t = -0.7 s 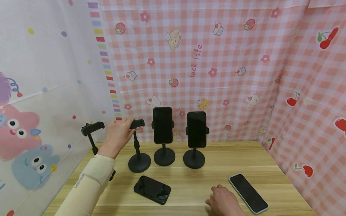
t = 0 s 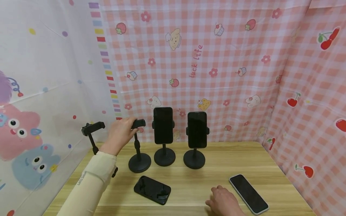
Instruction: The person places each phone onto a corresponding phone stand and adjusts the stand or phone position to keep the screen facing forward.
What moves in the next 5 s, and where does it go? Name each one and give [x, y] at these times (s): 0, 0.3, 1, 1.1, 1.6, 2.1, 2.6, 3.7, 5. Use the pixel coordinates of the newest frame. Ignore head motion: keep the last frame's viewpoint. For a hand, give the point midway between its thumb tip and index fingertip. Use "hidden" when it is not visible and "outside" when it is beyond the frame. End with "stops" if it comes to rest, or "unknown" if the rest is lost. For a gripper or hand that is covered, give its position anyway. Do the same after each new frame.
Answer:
left hand: [139, 125] [138, 125] [138, 125] [138, 125] [139, 123] [136, 123] [131, 124] [126, 129] [124, 133]

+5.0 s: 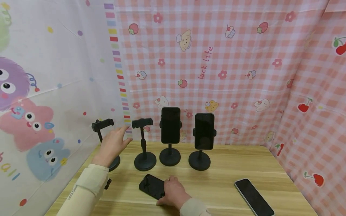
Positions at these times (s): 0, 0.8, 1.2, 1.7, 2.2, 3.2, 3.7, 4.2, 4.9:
black smartphone: [156, 188] [157, 189] [157, 190] [157, 190] [157, 190] [158, 191] [158, 192] [157, 184] [156, 175]
left hand: [132, 131] [132, 132] [131, 131] [137, 124] [140, 123] [137, 124] [135, 125] stops
right hand: [161, 190] [161, 192] [162, 192] [163, 192] [163, 192] [164, 194] [164, 195] [163, 189] [162, 181]

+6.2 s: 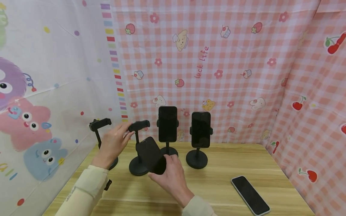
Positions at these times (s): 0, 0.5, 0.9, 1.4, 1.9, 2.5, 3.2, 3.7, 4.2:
black phone stand with round base: [138, 147] [138, 150] [138, 150] [139, 157] [139, 156] [139, 155] [138, 151] stops
black smartphone: [151, 157] [148, 146] [144, 139] [139, 132] [139, 128] [139, 126] [138, 123] stops
right hand: [156, 161] [151, 152] [148, 144] [142, 139] [141, 135] [142, 130] [142, 128] stops

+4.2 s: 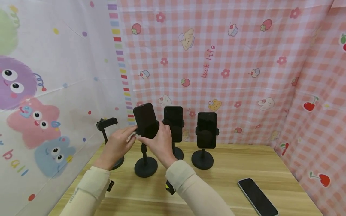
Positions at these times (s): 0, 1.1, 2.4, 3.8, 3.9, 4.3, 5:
left hand: [138, 130] [140, 131] [138, 123] [138, 122] [139, 123] [139, 130] [139, 138]
right hand: [149, 127] [152, 124] [152, 124] [151, 123] [151, 123] [153, 124] [153, 133]

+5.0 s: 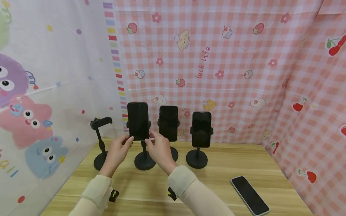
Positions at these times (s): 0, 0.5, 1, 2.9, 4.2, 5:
left hand: [135, 138] [136, 142] [142, 155] [118, 169] [106, 143] [104, 140]
right hand: [148, 133] [151, 145] [165, 159] [223, 202] stops

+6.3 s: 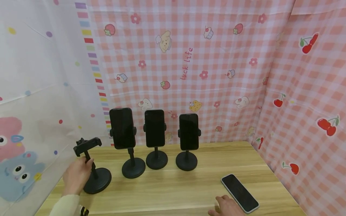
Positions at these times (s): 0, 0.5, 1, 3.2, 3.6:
black phone stand with knobbed clamp: [91, 165] [100, 169] [111, 173] [168, 167] [170, 163]
left hand: [94, 160] [103, 163] [112, 168] [168, 160] [172, 154]

